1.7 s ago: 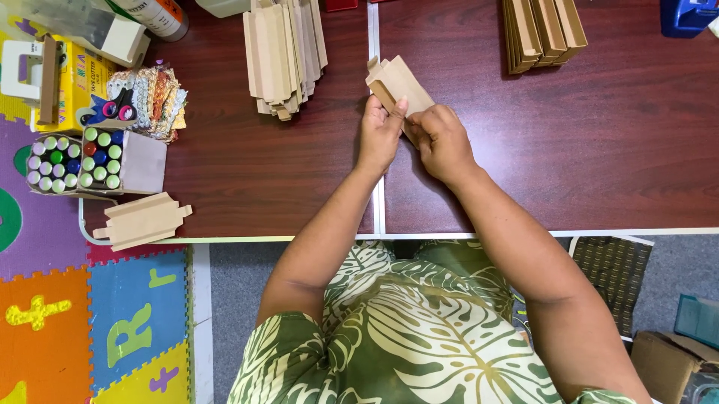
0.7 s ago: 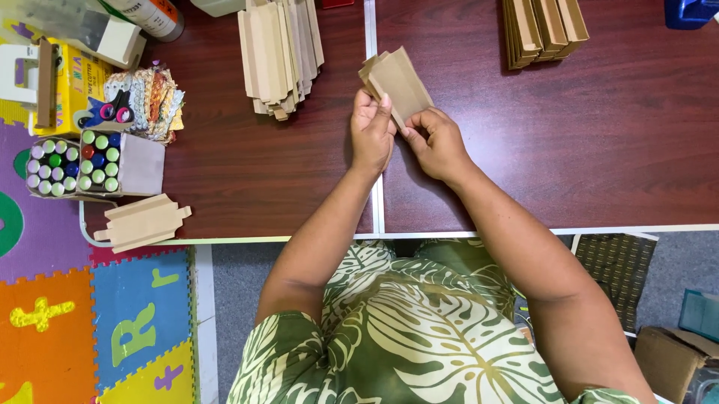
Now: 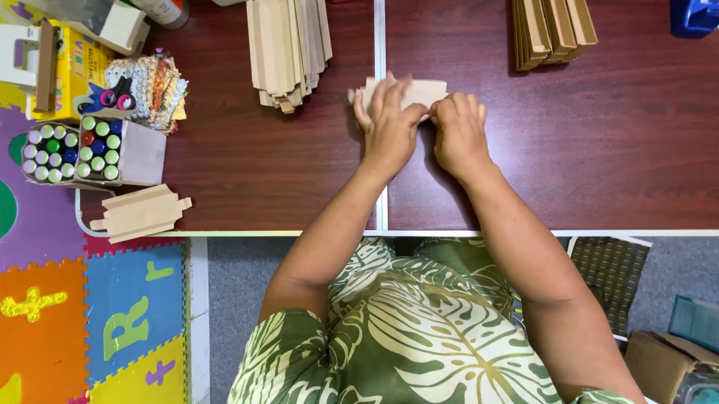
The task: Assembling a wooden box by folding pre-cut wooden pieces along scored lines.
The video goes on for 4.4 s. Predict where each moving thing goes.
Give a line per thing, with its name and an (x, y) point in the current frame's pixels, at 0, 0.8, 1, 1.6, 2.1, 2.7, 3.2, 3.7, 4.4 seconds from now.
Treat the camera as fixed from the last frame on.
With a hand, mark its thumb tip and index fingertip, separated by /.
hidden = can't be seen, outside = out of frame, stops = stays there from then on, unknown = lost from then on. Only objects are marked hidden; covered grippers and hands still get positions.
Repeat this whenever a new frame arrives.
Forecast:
brown cardboard folding tray: (407, 94) (431, 93) (434, 86) (398, 87) (408, 102) (430, 97) (430, 102) (409, 106) (401, 110)
left hand: (417, 120)/(428, 122) (406, 111)/(401, 115) (369, 91)/(366, 97) (398, 103)/(388, 88) (405, 115)/(403, 97) (400, 97)/(412, 98) (428, 109)/(421, 99) (420, 102)/(414, 105) (390, 87)/(393, 104)
right hand: (443, 119)/(434, 119) (463, 99)/(465, 106) (474, 93)/(472, 101) (417, 126)/(424, 123) (440, 109)/(435, 103) (440, 106)/(451, 92) (434, 111)/(442, 96) (422, 117)/(418, 109) (413, 128)/(413, 113)

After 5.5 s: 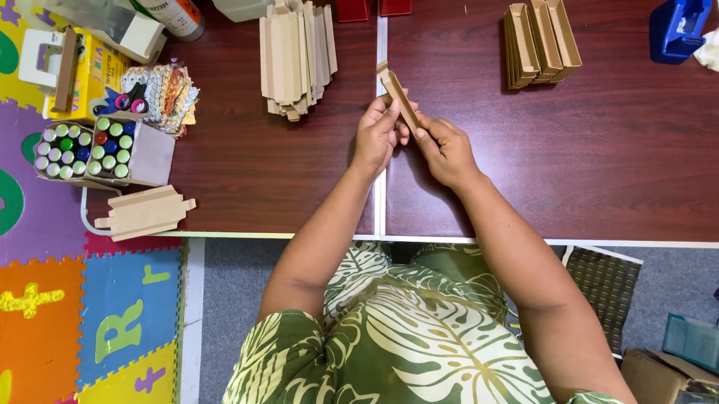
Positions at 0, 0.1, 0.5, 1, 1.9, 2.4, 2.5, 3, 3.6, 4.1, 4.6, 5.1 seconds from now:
brown cardboard folding tray: (403, 108) (403, 107) (401, 108) (399, 106) (421, 145) (420, 149) (418, 147) (418, 147) (417, 149) (413, 153) stops
left hand: (396, 101)/(404, 91) (398, 102)/(403, 93) (404, 106)/(405, 97) (405, 106)/(404, 99) (429, 129)/(429, 126) (431, 131)/(436, 129) (428, 125)/(436, 126) (422, 121)/(434, 130) (425, 121)/(434, 136) stops
right hand: (418, 131)/(412, 115) (411, 135)/(409, 116) (414, 136)/(409, 121) (413, 140)/(413, 121) (439, 121)/(442, 109) (438, 124)/(444, 114) (436, 125)/(444, 114) (432, 124)/(441, 113) (430, 126)/(445, 93) (428, 130)/(436, 106) (439, 123)/(436, 109) (440, 126)/(435, 115)

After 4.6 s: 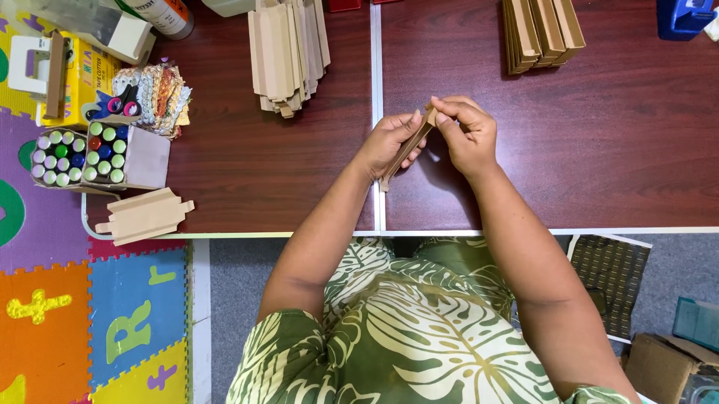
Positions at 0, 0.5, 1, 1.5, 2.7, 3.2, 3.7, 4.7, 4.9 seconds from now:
brown cardboard folding tray: (409, 147) (408, 149) (407, 148) (410, 149) (354, 117) (371, 100) (383, 94) (388, 95) (382, 93)
left hand: (418, 112)/(430, 127) (422, 116)/(430, 132) (420, 114)/(429, 128) (423, 116)/(432, 130) (313, 97)/(346, 94) (351, 90)/(368, 85) (385, 93)/(382, 84) (399, 103)/(393, 89) (391, 96)/(386, 86)
right hand: (436, 115)/(432, 100) (437, 118)/(431, 107) (437, 118)/(429, 106) (441, 116)/(433, 108) (389, 164)/(398, 130) (404, 146)/(403, 128) (437, 123)/(437, 110) (435, 119)/(439, 113) (423, 127)/(438, 108)

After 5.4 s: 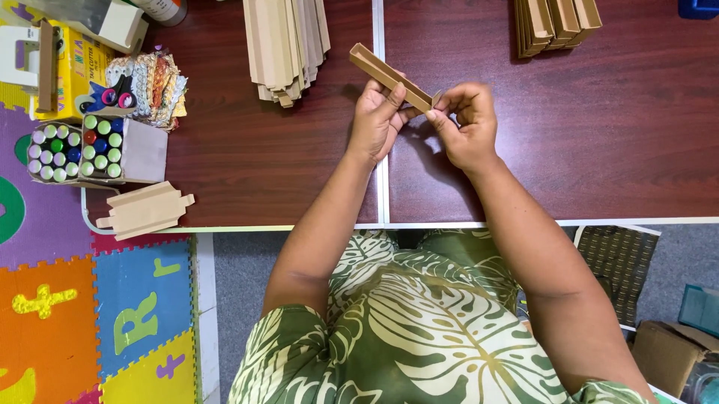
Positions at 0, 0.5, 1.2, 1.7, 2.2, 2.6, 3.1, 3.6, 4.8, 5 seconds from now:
brown cardboard folding tray: (392, 79) (394, 79) (393, 81) (396, 75) (408, 74) (407, 74) (401, 78) (391, 100) (412, 130) (408, 130)
left hand: (402, 87)/(399, 77) (404, 89)/(403, 80) (408, 91)/(403, 84) (411, 90)/(409, 79) (413, 95)/(416, 82) (413, 96)/(418, 84) (394, 83)/(407, 75) (370, 72)/(382, 60) (411, 93)/(424, 78) (411, 93)/(417, 82)
right hand: (430, 112)/(449, 99) (425, 113)/(426, 105) (419, 121)/(420, 115) (416, 123)/(420, 116) (411, 129)/(423, 121) (415, 126)/(415, 127) (415, 128)/(414, 130) (410, 145)/(406, 144) (419, 125)/(428, 84) (415, 127)/(428, 89)

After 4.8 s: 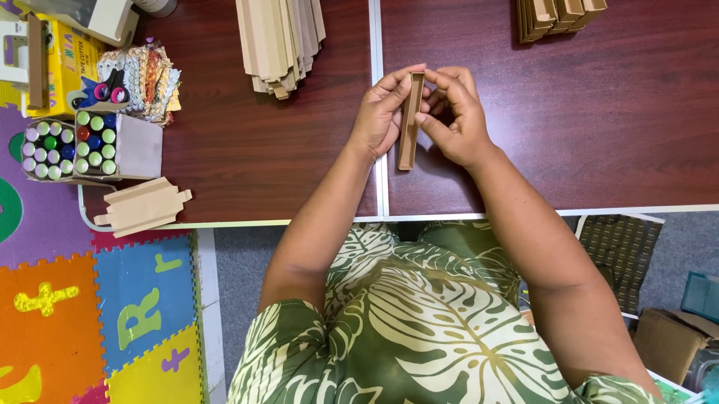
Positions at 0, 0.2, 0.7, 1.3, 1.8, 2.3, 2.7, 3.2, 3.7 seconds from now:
brown cardboard folding tray: (411, 120) (407, 120) (406, 122) (404, 123) (404, 124) (400, 118) (376, 95) (379, 100) (372, 94)
left hand: (410, 82)/(423, 66) (410, 82)/(415, 71) (409, 80)/(410, 73) (410, 79)/(413, 73) (409, 80)/(410, 76) (401, 73)/(404, 67) (352, 60)/(352, 49) (362, 60)/(362, 49) (346, 61)/(346, 52)
right hand: (418, 115)/(427, 72) (414, 117)/(427, 78) (403, 131)/(407, 83) (401, 130)/(407, 82) (404, 123)/(408, 83) (404, 124)/(410, 77) (392, 150)/(400, 112) (393, 148)/(394, 139) (391, 144)/(396, 131)

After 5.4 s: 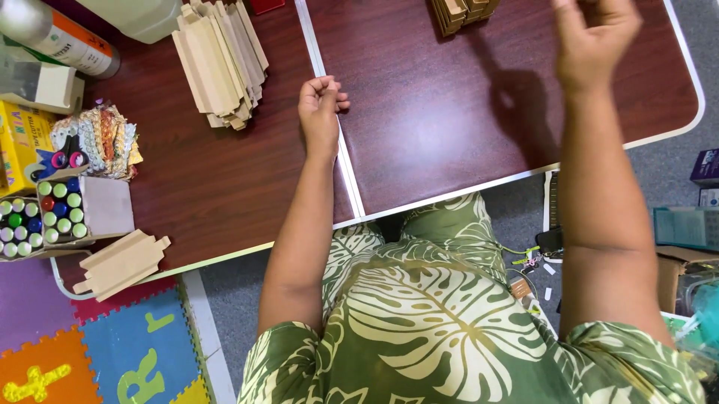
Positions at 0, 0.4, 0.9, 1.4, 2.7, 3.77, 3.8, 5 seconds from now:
brown cardboard folding tray: (589, 9) outside outside stops
left hand: (332, 85)/(331, 80) (344, 89)/(344, 85) (350, 91)/(350, 87) (350, 92)/(350, 88) (356, 90)/(354, 86) (351, 79)/(351, 77) (351, 78)/(350, 77) (342, 74)/(346, 76)
right hand: outside/(556, 13) (480, 18)/(487, 25) (463, 12)/(469, 12) (416, 31)/(419, 19) (372, 66)/(380, 63) (371, 62)/(379, 59) stops

